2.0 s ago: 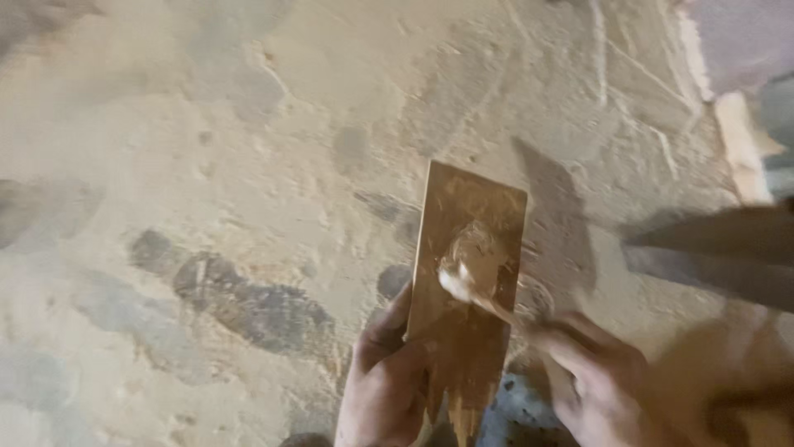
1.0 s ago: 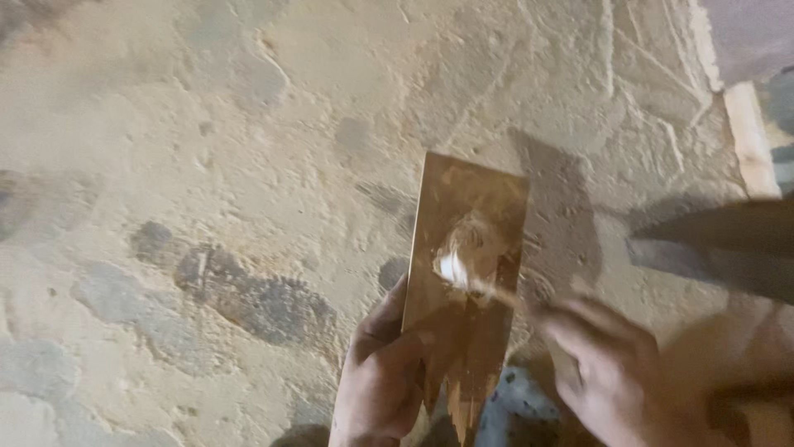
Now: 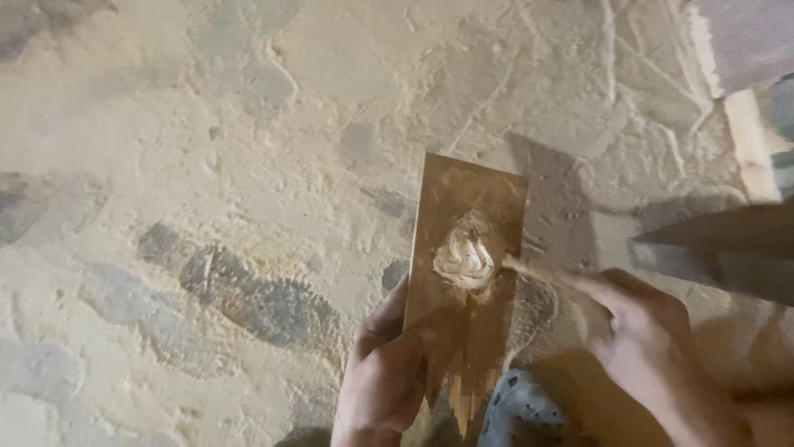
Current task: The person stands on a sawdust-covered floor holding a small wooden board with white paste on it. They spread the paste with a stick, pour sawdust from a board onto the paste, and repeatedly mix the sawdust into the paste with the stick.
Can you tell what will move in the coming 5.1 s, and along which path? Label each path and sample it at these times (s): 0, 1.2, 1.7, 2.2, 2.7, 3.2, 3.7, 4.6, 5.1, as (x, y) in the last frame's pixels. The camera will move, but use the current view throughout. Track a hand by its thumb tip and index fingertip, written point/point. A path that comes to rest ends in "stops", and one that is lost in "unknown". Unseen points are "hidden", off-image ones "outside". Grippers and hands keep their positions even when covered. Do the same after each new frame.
small wooden board with splintered end: (464, 281) (467, 283) (470, 286) (464, 262) (483, 254) (488, 262) (488, 252) (573, 97) (625, 114)
thin wooden mixing stick: (558, 281) (529, 283) (544, 279) (560, 272) (576, 269) (580, 279) (580, 270) (703, 67) (728, 80)
left hand: (426, 337)/(425, 270) (419, 346)/(420, 288) (414, 334)/(417, 278) (430, 301)/(431, 245) (451, 292)/(453, 231) (450, 296)/(452, 239) (450, 294)/(451, 236) (539, 186)/(527, 97) (583, 178)/(578, 108)
right hand: (585, 313)/(571, 278) (565, 319)/(554, 291) (561, 311)/(553, 281) outside outside outside outside outside outside

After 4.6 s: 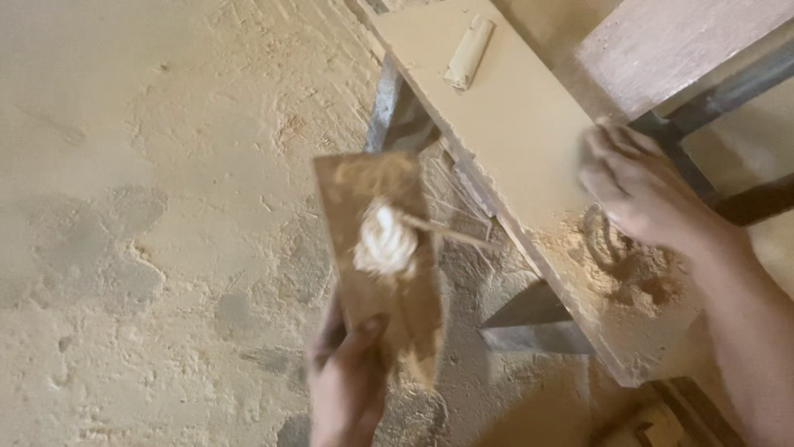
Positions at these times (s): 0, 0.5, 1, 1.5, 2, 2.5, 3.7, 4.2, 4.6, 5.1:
small wooden board with splintered end: (383, 261) (429, 256) (429, 244) (413, 235) (390, 211) (401, 213) (391, 216) (329, 336) (309, 369) (318, 385)
thin wooden mixing stick: (447, 232) (474, 228) (474, 219) (456, 205) (439, 181) (446, 179) hidden (377, 283) (367, 291) (391, 366)
left hand: (378, 329)/(357, 264) (417, 307)/(401, 256) (417, 297)/(406, 250) (402, 277)/(385, 221) (379, 260)/(357, 207) (391, 258)/(374, 211) (376, 262)/(361, 210) (300, 410)/(284, 344) outside/(256, 385) outside/(276, 393)
right hand: (588, 163)/(595, 122) (525, 178)/(513, 137) (504, 195)/(477, 151) (529, 118)/(525, 104) (574, 165)/(575, 177) (522, 85)/(544, 56) (423, 201)/(394, 152) (446, 305)/(411, 246) (407, 306)/(393, 287) (425, 387)/(404, 361)

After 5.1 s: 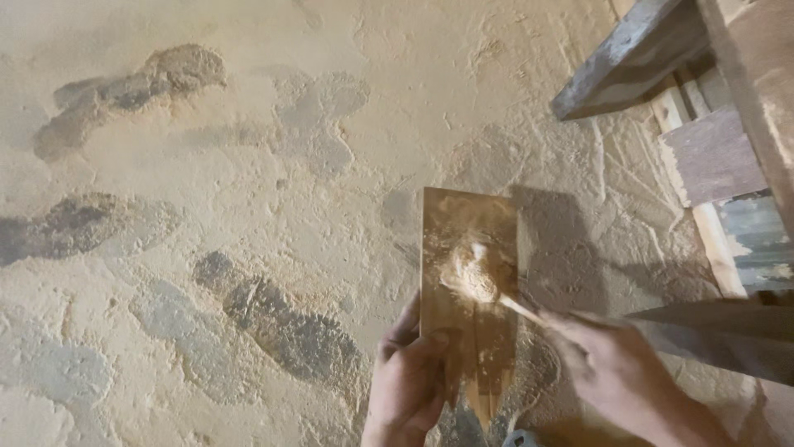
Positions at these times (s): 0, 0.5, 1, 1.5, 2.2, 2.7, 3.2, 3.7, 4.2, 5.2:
small wooden board with splintered end: (470, 296) (477, 308) (489, 315) (494, 316) (492, 320) (503, 323) (496, 322) (500, 326) (496, 325) (507, 325)
thin wooden mixing stick: (527, 313) (537, 323) (543, 322) (558, 302) (528, 330) (560, 298) (538, 338) (550, 316) (543, 360) (565, 331)
left hand: (442, 344)/(429, 288) (456, 351)/(451, 286) (461, 352)/(460, 293) (458, 358)/(457, 303) (464, 357)/(460, 294) (473, 360)/(476, 304) (467, 359)/(465, 308) (466, 365)/(471, 310) (474, 358)/(475, 293) (467, 383)/(465, 309)
right hand: (558, 346)/(542, 314) (580, 370)/(547, 317) (591, 353)/(558, 301) (613, 375)/(582, 326) (565, 380)/(537, 339) (596, 367)/(570, 308) (573, 371)/(547, 320) (584, 376)/(554, 317) (583, 399)/(549, 345) (607, 386)/(577, 336)

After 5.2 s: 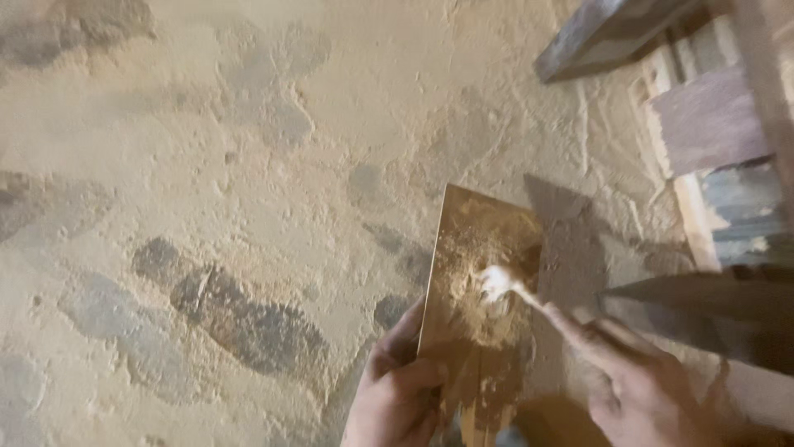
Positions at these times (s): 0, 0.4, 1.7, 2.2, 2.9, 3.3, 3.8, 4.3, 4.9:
small wooden board with splintered end: (483, 310) (469, 308) (516, 320) (494, 313) (487, 310) (489, 307) (511, 316) (495, 310) (492, 310)
thin wooden mixing stick: (543, 309) (517, 330) (549, 295) (543, 335) (536, 335) (556, 332) (564, 297) (551, 325) (539, 331)
left hand: (439, 375)/(438, 293) (434, 376)/(436, 286) (474, 389)/(475, 290) (463, 379)/(468, 283) (458, 377)/(459, 285) (459, 381)/(463, 291) (472, 384)/(470, 286) (471, 375)/(466, 278) (462, 384)/(458, 294)
right hand: (584, 364)/(555, 315) (550, 391)/(543, 333) (616, 382)/(585, 320) (600, 379)/(559, 319) (588, 380)/(554, 321) (607, 402)/(574, 334) (616, 368)/(584, 303) (595, 393)/(562, 330) (591, 382)/(560, 337)

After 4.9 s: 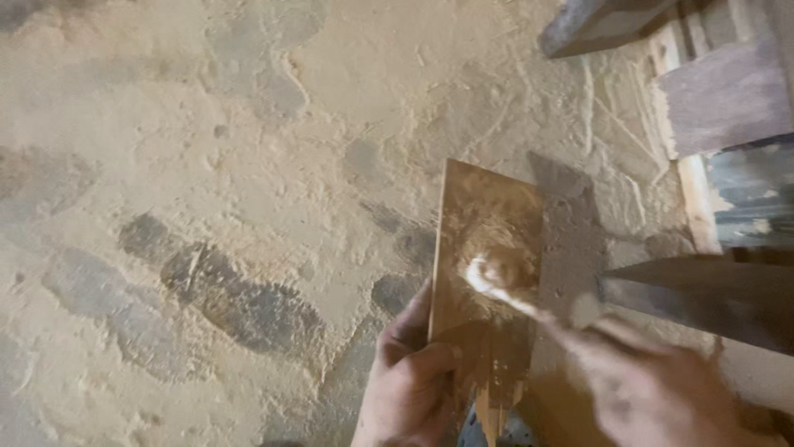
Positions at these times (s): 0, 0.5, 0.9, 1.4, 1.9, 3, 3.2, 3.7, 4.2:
small wooden board with splintered end: (488, 291) (491, 293) (483, 288) (504, 286) (515, 300) (523, 297) (511, 295) (518, 295) (506, 287)
thin wooden mixing stick: (533, 312) (552, 298) (540, 320) (555, 289) (540, 283) (548, 305) (564, 296) (575, 292) (547, 324)
left hand: (456, 364)/(453, 275) (471, 354)/(464, 252) (455, 351)/(450, 259) (475, 355)/(475, 252) (485, 364)/(480, 269) (495, 363)/(492, 268) (488, 363)/(480, 277) (482, 380)/(484, 285) (477, 374)/(476, 277)
right hand: (583, 362)/(554, 318) (601, 347)/(566, 288) (594, 360)/(554, 324) (603, 355)/(573, 301) (588, 351)/(561, 301) (605, 367)/(577, 315) (609, 369)/(583, 315) (626, 357)/(600, 308) (594, 383)/(568, 332)

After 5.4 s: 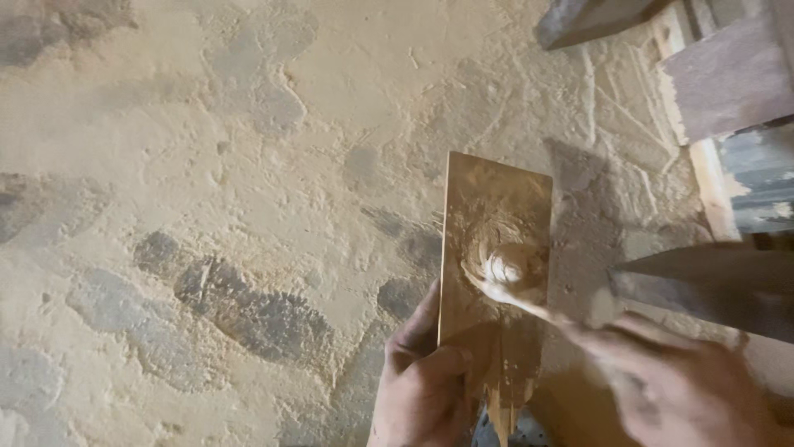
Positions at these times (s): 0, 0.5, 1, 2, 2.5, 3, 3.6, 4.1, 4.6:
small wooden board with splintered end: (495, 286) (507, 283) (512, 298) (507, 295) (511, 298) (502, 294) stops
thin wooden mixing stick: (546, 314) (578, 284) (563, 279) (579, 286) (547, 317) (570, 313) (548, 328) (576, 282) (561, 299)
left hand: (464, 369)/(456, 278) (481, 364)/(472, 264) (483, 368)/(474, 275) (482, 360)/(471, 266) (480, 372)/(473, 281) (483, 362)/(473, 266) (475, 372)/(468, 284) (481, 362)/(468, 272) (466, 366)/(463, 282)
right hand: (603, 359)/(566, 327) (623, 340)/(599, 299) (616, 333)/(602, 306) (599, 356)/(570, 319) (613, 358)/(582, 314) (608, 354)/(586, 314) (607, 376)/(565, 332) (627, 334)/(594, 293) (604, 340)/(591, 314)

